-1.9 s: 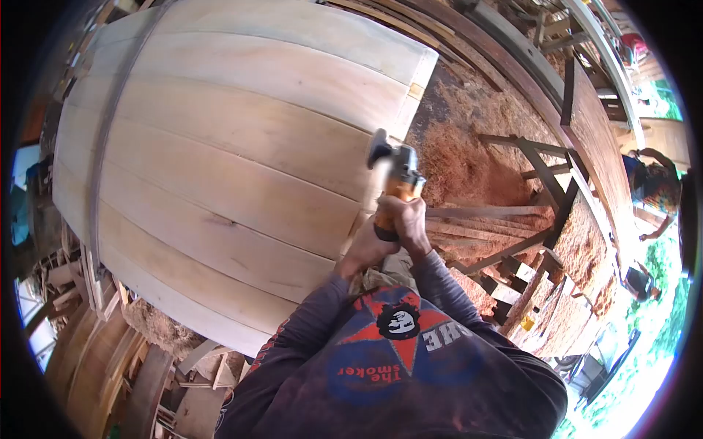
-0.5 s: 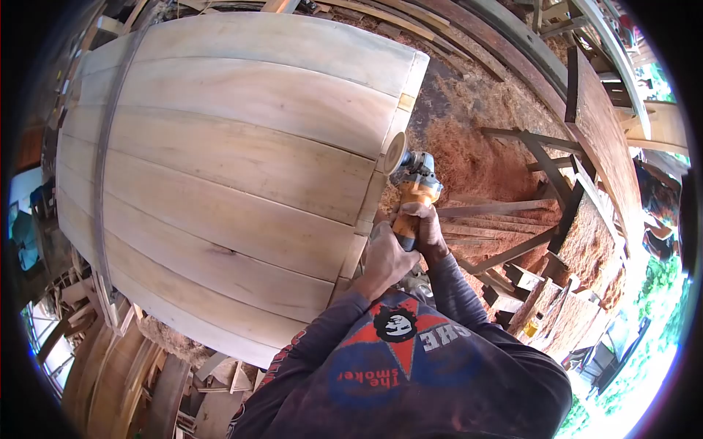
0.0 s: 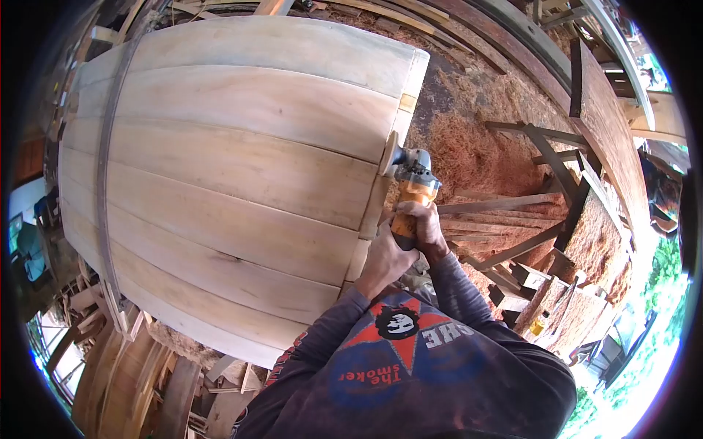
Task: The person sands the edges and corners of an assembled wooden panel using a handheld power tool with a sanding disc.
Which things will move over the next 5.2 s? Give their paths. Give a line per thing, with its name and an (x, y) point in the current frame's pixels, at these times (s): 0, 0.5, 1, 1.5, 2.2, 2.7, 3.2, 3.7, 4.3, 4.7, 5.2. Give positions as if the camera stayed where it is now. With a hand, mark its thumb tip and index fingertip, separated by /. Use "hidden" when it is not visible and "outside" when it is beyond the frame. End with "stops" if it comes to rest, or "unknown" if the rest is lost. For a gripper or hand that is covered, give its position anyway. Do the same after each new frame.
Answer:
orange angle grinder with sanding disc: (414, 189) (421, 183) (421, 175) (395, 175) (424, 161) (423, 160) (427, 152) (433, 143) (433, 137) (411, 131) (472, 182)
left hand: (413, 249)/(392, 225) (420, 244)/(400, 224) (421, 233)/(398, 214) (412, 237)/(405, 216) (424, 222)/(400, 197) (422, 225)/(403, 196) (427, 213)/(401, 188) (432, 207)/(407, 179) (431, 198)/(407, 175) (426, 200)/(418, 179) (448, 250)/(426, 221)
right hand: (406, 205)/(400, 197) (408, 199)/(404, 192) (410, 190)/(404, 179) (380, 190)/(400, 171) (414, 172)/(408, 166) (408, 174)/(408, 164) (419, 164)/(412, 161) (420, 155)/(415, 151) (421, 146)/(414, 142) (396, 141)/(411, 129) (477, 187)/(451, 178)

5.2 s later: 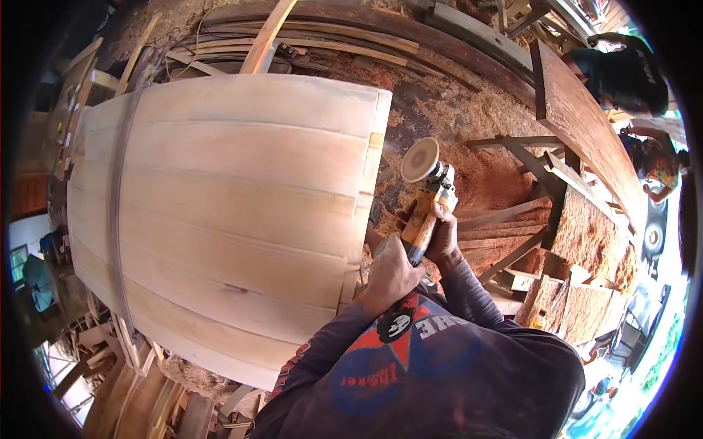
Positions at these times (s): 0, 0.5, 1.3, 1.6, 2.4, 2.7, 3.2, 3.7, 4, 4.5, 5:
orange angle grinder with sanding disc: (433, 200) (384, 279) (379, 255) (368, 258) (382, 249) (379, 251) (384, 244) (386, 271) (380, 273) (365, 274) (379, 261)
left hand: (421, 262)/(399, 240) (387, 323)/(364, 299) (384, 307)/(364, 287) (382, 308)/(374, 284) (386, 301)/(367, 281) (384, 302)/(369, 281) (390, 297)/(367, 278) (391, 322)/(369, 303) (387, 319)/(363, 301) (377, 322)/(373, 296) (385, 312)/(364, 290)
right hand: (435, 204)/(415, 200) (378, 288)/(370, 285) (372, 266)/(366, 263) (357, 274)/(357, 269) (374, 258)/(368, 258) (367, 265)/(365, 261) (378, 253)/(371, 247) (378, 285)/(370, 276) (374, 282)/(366, 279) (353, 291)/(354, 283) (371, 273)/(366, 265)

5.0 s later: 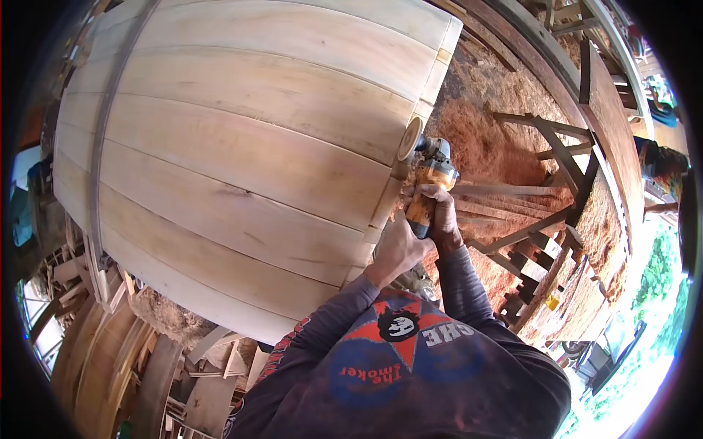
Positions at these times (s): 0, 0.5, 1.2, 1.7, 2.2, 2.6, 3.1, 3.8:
orange angle grinder with sanding disc: (433, 178) (439, 191) (421, 211) (426, 217) (417, 216) (408, 220) (414, 226) (426, 218)
left hand: (428, 242)/(404, 214) (428, 253)/(408, 230) (414, 269)/(393, 248) (410, 276)/(393, 240) (408, 271)/(388, 242) (408, 277)/(406, 250) (406, 281)/(383, 253) (420, 278)/(397, 256)
right hand: (425, 188)/(415, 181) (427, 203)/(419, 196) (410, 225)/(403, 214) (412, 232)/(404, 224) (409, 228)/(400, 218) (392, 239)/(392, 232) (406, 242)/(396, 228) (417, 233)/(407, 227)

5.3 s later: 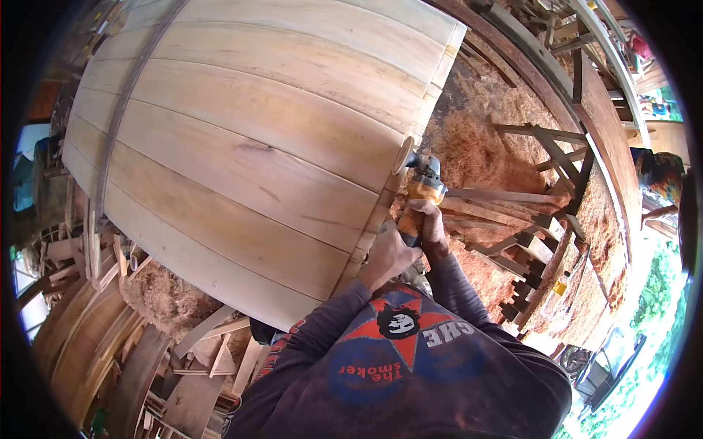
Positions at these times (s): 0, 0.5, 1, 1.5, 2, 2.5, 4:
orange angle grinder with sanding disc: (423, 192) (430, 198) (420, 199) (424, 202) (417, 209) (415, 214) (412, 227)
left hand: (415, 248)/(396, 226) (420, 257)/(403, 230) (413, 256)/(392, 238) (414, 261)/(400, 242) (410, 265)/(387, 247) (411, 273)/(405, 249) (404, 280)/(384, 264)
right hand: (414, 204)/(404, 200) (420, 210)/(410, 204) (412, 210)/(403, 202) (414, 213)/(406, 213) (409, 220)/(401, 213) (401, 227)/(399, 220) (404, 240)/(396, 239)

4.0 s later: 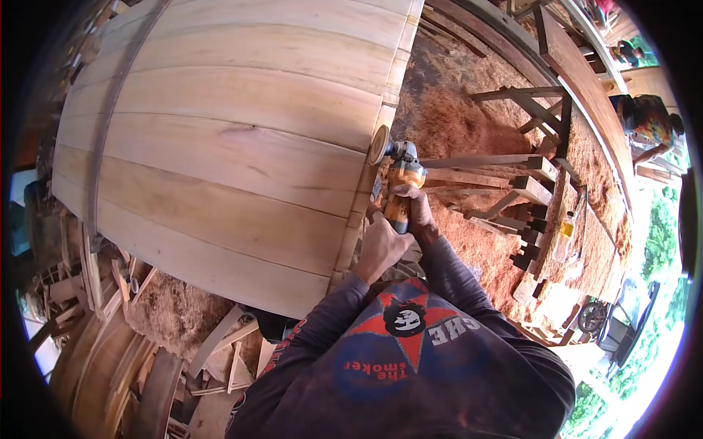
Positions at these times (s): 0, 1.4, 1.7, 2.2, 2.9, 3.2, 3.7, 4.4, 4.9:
orange angle grinder with sanding disc: (404, 178) (401, 167) (411, 158) (404, 159) (414, 155) (406, 152) (418, 142) (406, 141) (417, 133)
left hand: (408, 234)/(383, 223) (403, 228)/(382, 205) (410, 223)/(393, 205) (408, 219)/(383, 202) (420, 215)/(391, 197) (413, 209)/(388, 186) (421, 200)/(401, 181) (412, 198)/(397, 180) (424, 189)/(399, 181)
right hand: (399, 189)/(391, 192) (393, 180)/(386, 181) (398, 172)/(394, 169) (396, 171)/(389, 170) (410, 167)/(398, 165) (399, 164)/(391, 162) (411, 157)/(403, 154) (398, 156)/(392, 156) (412, 143)/(403, 145)

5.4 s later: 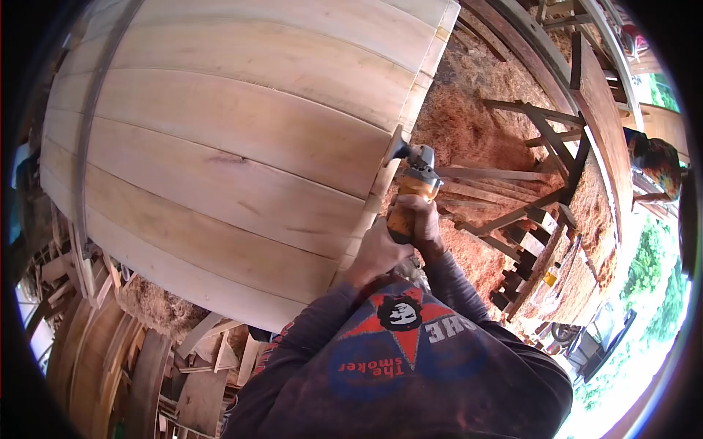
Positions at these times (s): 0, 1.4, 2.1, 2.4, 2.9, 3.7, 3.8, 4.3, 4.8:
orange angle grinder with sanding disc: (416, 183) (438, 168) (422, 160) (437, 156) (431, 153) (457, 220) (448, 233) (389, 260) (390, 248)
left hand: (410, 247)/(395, 221) (432, 237)/(407, 215) (419, 228)/(407, 205) (432, 223)/(413, 203) (428, 215)/(408, 196) (433, 283)/(415, 251) (423, 289)/(402, 258) (383, 309)/(361, 288) (383, 300)/(363, 276)
right hand: (406, 198)/(398, 194) (429, 184)/(418, 176) (411, 171)/(404, 174) (428, 169)/(419, 168) (423, 164)/(414, 162) (444, 241)/(432, 228) (437, 251)/(427, 234) (381, 274)/(370, 268) (380, 259)/(373, 257)

